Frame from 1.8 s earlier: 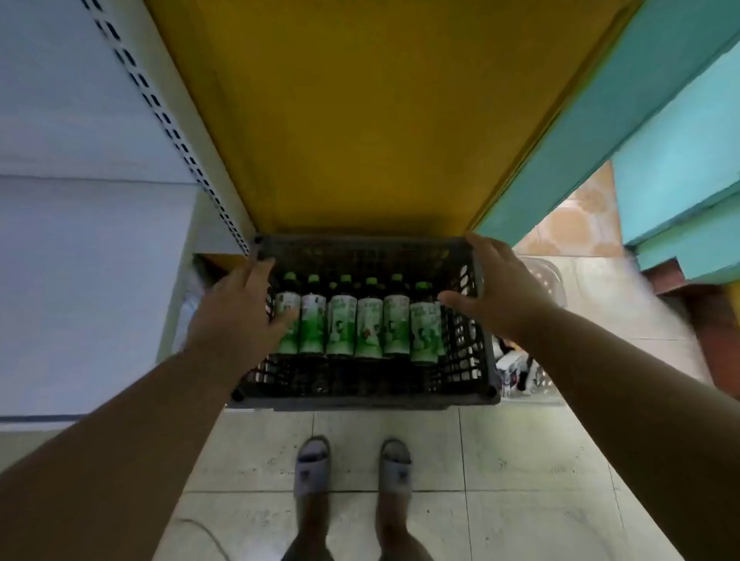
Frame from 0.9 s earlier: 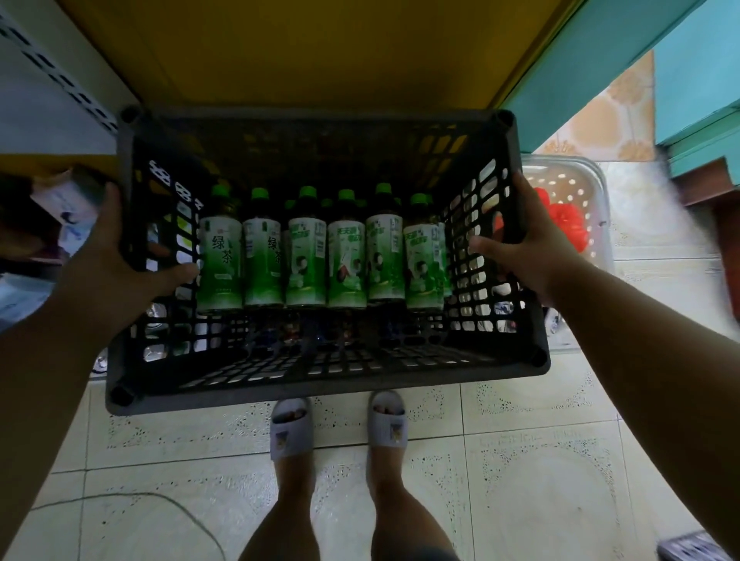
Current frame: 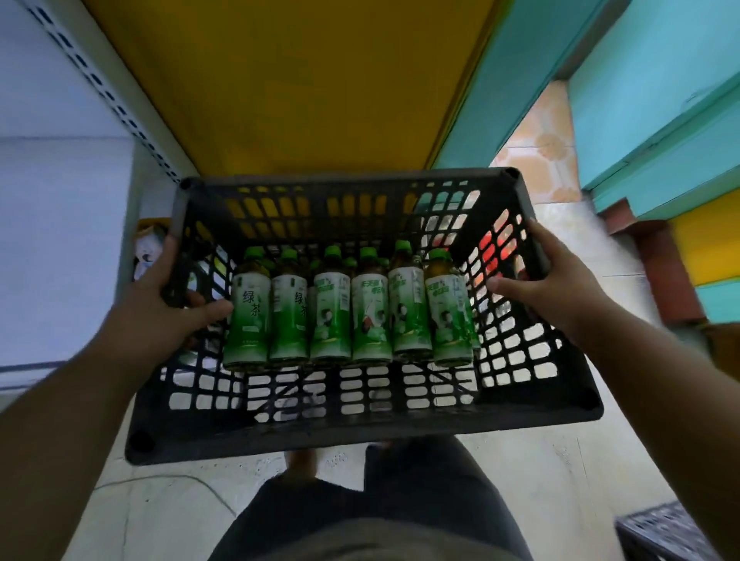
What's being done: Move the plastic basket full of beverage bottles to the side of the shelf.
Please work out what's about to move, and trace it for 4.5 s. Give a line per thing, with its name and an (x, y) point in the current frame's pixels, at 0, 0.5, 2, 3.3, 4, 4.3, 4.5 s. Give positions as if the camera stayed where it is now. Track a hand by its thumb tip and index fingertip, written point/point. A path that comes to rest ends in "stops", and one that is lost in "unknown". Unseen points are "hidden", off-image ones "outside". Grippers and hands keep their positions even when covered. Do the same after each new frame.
black plastic basket: (358, 318) (429, 447) hidden hidden hidden hidden hidden
left hand: (231, 304)/(182, 226) outside/(57, 508) unknown
right hand: (482, 289)/(513, 217) (585, 319)/(541, 175) unknown

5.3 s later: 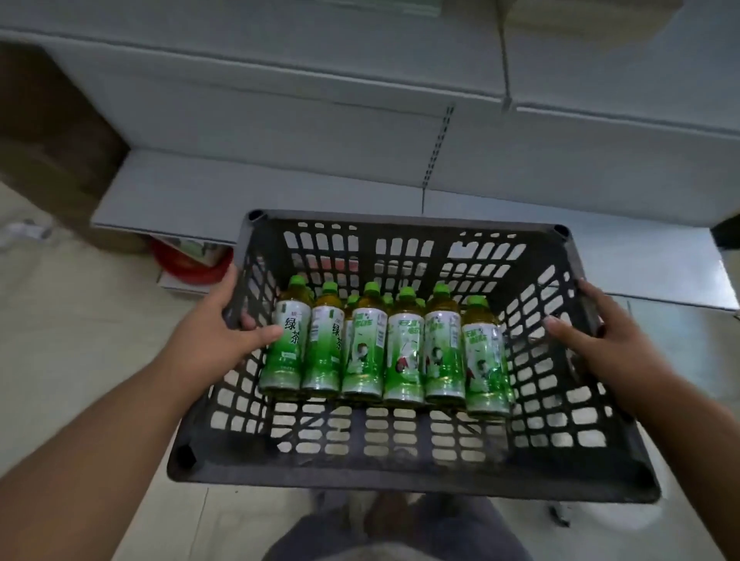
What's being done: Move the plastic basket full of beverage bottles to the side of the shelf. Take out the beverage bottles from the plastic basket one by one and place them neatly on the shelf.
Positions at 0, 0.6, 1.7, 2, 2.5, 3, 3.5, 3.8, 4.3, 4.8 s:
black plastic basket: (410, 356) (377, 395) (388, 418) stops
green tea bottle: (287, 337) (287, 337) (287, 337) (287, 337) (287, 337) (367, 484) (385, 478) (412, 445) (554, 334) (542, 228)
left hand: (283, 329)/(238, 257) (309, 462)/(242, 451) (379, 479)/(342, 509) (380, 472)/(339, 504) (384, 473)/(339, 508) (383, 472)/(338, 508) (388, 469)/(337, 505) (414, 451)/(361, 481) (522, 336)/(471, 323) (514, 255)/(479, 223)
right hand: (546, 324)/(571, 277) (421, 320)/(405, 286) (396, 371)/(374, 348) (394, 386)/(376, 359) (347, 486)/(337, 471) (346, 490)/(333, 472) (365, 477)/(356, 466) (378, 450)/(363, 429) (521, 335)/(520, 302) (521, 221)/(530, 197)

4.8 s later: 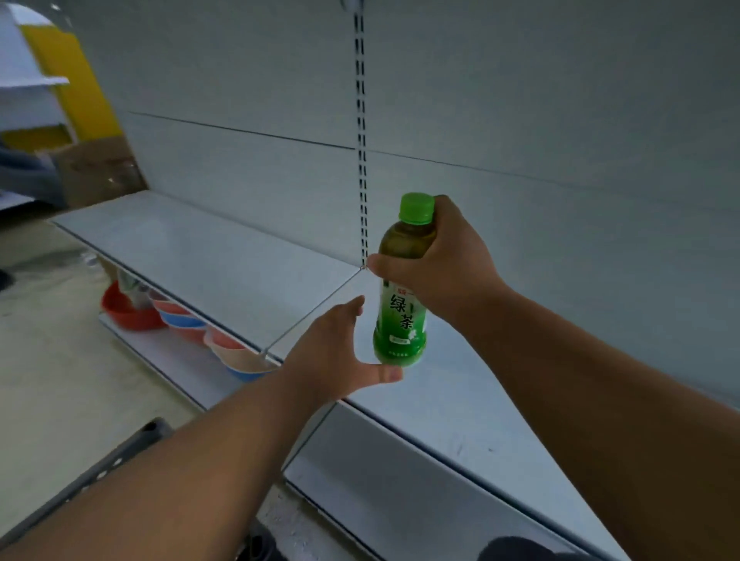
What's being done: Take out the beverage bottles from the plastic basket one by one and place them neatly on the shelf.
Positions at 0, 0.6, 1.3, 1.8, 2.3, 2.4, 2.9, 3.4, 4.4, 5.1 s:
green tea bottle: (405, 281) (380, 281) (382, 233) (379, 241) stops
green tea bottle: outside outside outside outside outside outside outside outside outside (326, 446)
left hand: (406, 370)/(361, 292) (388, 361)/(345, 307) (387, 362)/(345, 306) (330, 373)/(297, 316) outside outside outside outside outside (366, 531)/(306, 413)
right hand: (369, 258)/(404, 222) (356, 304)/(387, 284) (364, 253)/(390, 241) (327, 337)/(347, 278) outside outside outside outside outside (261, 432)/(323, 349)

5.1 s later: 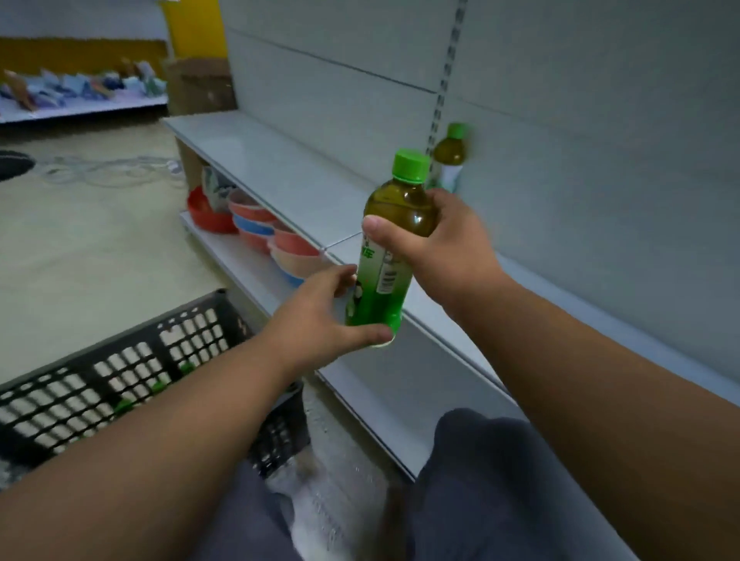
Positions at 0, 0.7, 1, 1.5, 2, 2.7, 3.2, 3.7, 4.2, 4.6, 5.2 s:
green tea bottle: (390, 249) (462, 223) (464, 207) (466, 186) stops
green tea bottle: (146, 440) (146, 440) (146, 440) (146, 440) (146, 440) (146, 440) (146, 440) (137, 446) (114, 468) (71, 401) (241, 273)
left hand: (393, 332)/(363, 267) (441, 288)/(416, 244) (439, 288)/(415, 245) (441, 288)/(416, 242) (390, 272)/(373, 224) (66, 405)/(25, 355) (37, 474)/outside (39, 472)/outside (39, 474)/outside (47, 467)/outside (287, 373)/(258, 328)
right hand: (358, 221)/(392, 209) (435, 241)/(469, 227) (438, 231)/(470, 217) (446, 208)/(478, 195) (400, 249)/(427, 210) (85, 387)/(90, 326) (81, 455)/(100, 413) (97, 449)/(138, 406) (70, 468)/(99, 440) (0, 404)/(51, 371) (184, 281)/(228, 217)

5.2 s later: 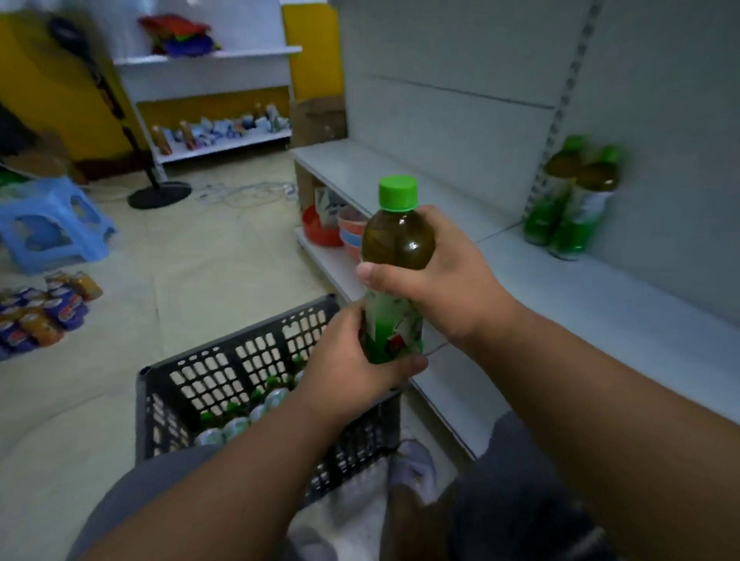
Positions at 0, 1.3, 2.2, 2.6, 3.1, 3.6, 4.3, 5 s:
green tea bottle: (395, 272) (605, 253) (627, 214) (631, 210) stops
green tea bottle: (288, 405) (288, 405) (288, 405) (288, 405) (288, 405) (288, 405) (288, 405) (265, 415)
left hand: (419, 364)/(397, 321) (594, 332)/(559, 273) (592, 331)/(559, 270) (566, 305)/(543, 259) (350, 319)/(335, 284) (220, 421)/(198, 398) (204, 415)/(157, 390) (204, 416)/(153, 391)
right hand: (358, 276)/(384, 227) (576, 254)/(623, 242) (597, 220)/(649, 217) (577, 284)/(599, 249) (361, 314)/(370, 268) (249, 396)/(260, 358) (243, 411)/(263, 387) (250, 421)/(274, 398)

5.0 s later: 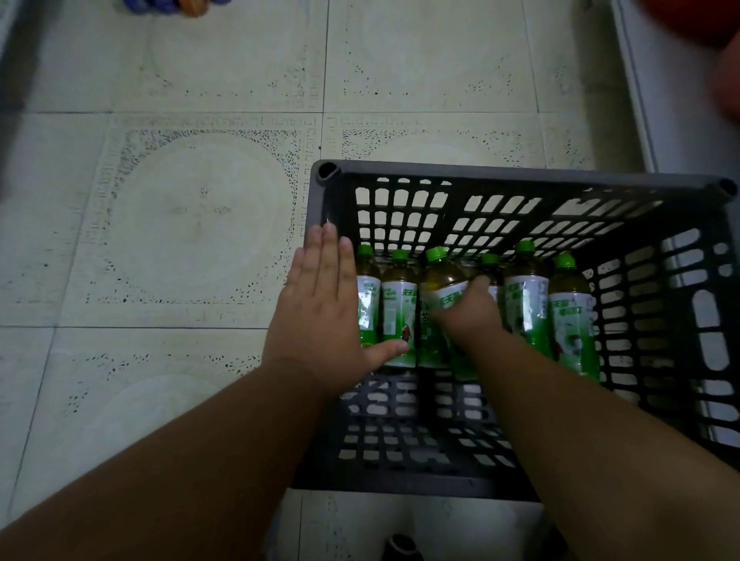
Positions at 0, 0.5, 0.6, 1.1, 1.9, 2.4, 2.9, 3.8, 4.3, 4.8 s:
green tea bottle: (449, 312) (495, 320) (537, 343) hidden hidden hidden hidden hidden hidden hidden
left hand: (408, 333)/(334, 231) (425, 365)/(357, 240) (460, 407)/(393, 256) unknown
right hand: (425, 307)/(465, 290) (453, 287)/(485, 266) (479, 306)/(516, 266) unknown

